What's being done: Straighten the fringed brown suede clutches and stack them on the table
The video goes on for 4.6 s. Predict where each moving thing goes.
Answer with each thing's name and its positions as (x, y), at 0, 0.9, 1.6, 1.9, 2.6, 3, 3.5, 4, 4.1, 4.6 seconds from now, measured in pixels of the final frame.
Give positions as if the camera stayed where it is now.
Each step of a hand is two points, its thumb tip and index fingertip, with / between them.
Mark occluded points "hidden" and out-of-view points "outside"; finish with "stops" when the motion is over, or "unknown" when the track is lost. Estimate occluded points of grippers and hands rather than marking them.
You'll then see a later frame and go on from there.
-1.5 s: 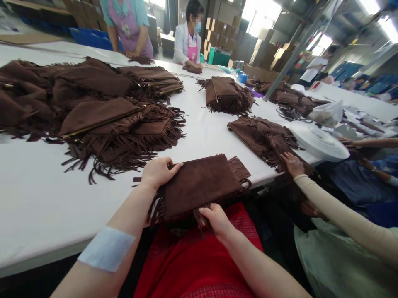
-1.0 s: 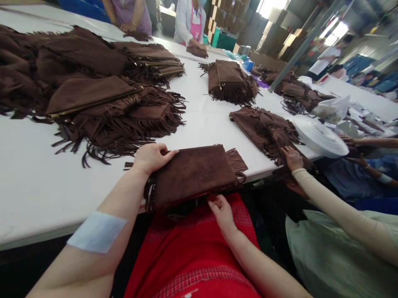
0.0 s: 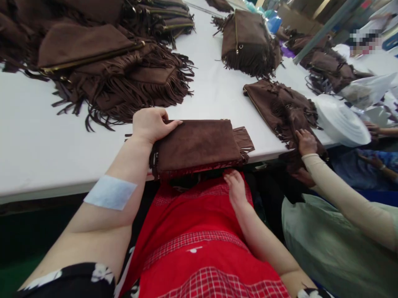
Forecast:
fringed brown suede clutch: (196, 146) (196, 146) (196, 150) (195, 147) (190, 151) (188, 154) (189, 149) (191, 149) (190, 148) (189, 144)
left hand: (180, 122)/(167, 122) (180, 122)/(168, 123) (179, 118)/(166, 127) (179, 118)/(167, 126) (174, 115)/(163, 125) (174, 114)/(162, 123) stops
right hand: (226, 176)/(228, 172) (215, 174)/(212, 181) (229, 171)/(230, 165) (217, 166)/(213, 164) (203, 179)/(200, 182) (220, 188)/(217, 186) (233, 169)/(225, 169) (222, 174)/(217, 166) (213, 174)/(209, 166) (204, 168)/(201, 168)

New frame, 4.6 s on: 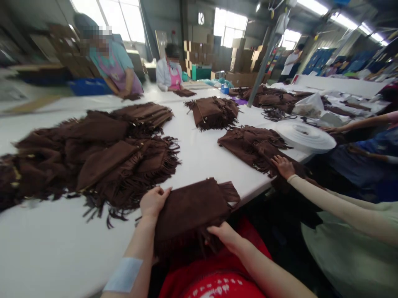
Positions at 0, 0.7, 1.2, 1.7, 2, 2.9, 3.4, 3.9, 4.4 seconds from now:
right hand: (207, 230)/(206, 230) (226, 228)/(220, 221) (210, 241)/(208, 243) (236, 222)/(236, 213) (220, 223)/(219, 217) (225, 216)/(225, 221) (229, 225)/(224, 218) (211, 229)/(212, 235) (234, 221)/(231, 215)

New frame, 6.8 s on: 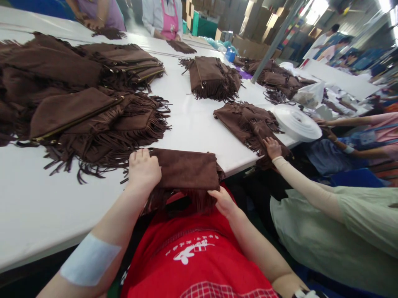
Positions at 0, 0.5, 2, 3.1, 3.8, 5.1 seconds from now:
left hand: (160, 163)/(156, 160) (171, 158)/(164, 147) (170, 157)/(164, 147) (170, 156)/(163, 147) (184, 184)/(193, 174) (187, 162)/(180, 151)
right hand: (208, 193)/(206, 187) (208, 200)/(206, 200) (207, 204)/(206, 200) (217, 191)/(214, 185) (216, 198)/(215, 202) (190, 199)/(190, 206)

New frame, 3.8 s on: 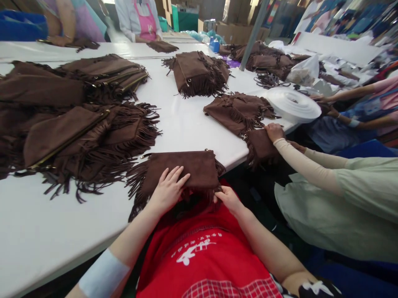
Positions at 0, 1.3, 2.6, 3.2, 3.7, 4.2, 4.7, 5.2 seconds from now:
left hand: (181, 187)/(189, 176) (181, 164)/(172, 154) stops
right hand: (214, 195)/(214, 199) (189, 201)/(190, 208) (199, 200)/(194, 191) (188, 199)/(189, 201) (195, 212)/(196, 214) (207, 196)/(202, 190) (199, 196)/(202, 201) (194, 199)/(196, 198)

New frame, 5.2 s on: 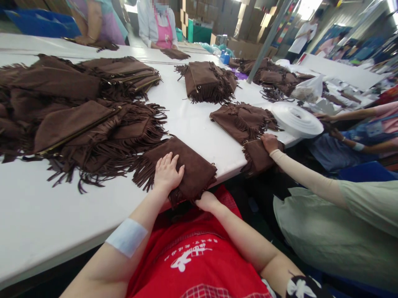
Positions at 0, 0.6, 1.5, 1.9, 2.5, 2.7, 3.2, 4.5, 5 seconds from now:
right hand: (193, 202)/(194, 201) (202, 200)/(200, 192) (202, 217)/(201, 218) (196, 203)/(194, 204) (195, 214)/(194, 217) (200, 215)/(198, 216) (211, 197)/(206, 192) (210, 209)/(205, 210) (202, 196)/(198, 190)

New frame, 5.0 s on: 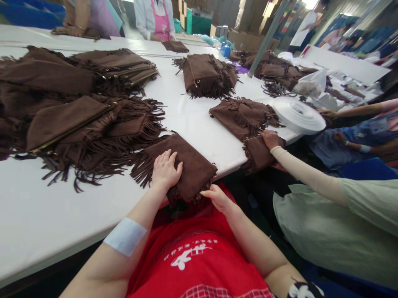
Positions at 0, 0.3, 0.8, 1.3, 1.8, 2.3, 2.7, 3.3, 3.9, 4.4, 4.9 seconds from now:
right hand: (201, 194)/(197, 188) (199, 207)/(197, 208) (205, 191)/(203, 187) (202, 192)/(205, 195) (206, 205)/(205, 207) (206, 189)/(204, 187) (194, 208)/(194, 207) (211, 197)/(207, 189) (203, 195)/(202, 195) (210, 206)/(206, 202) (203, 206)/(202, 207)

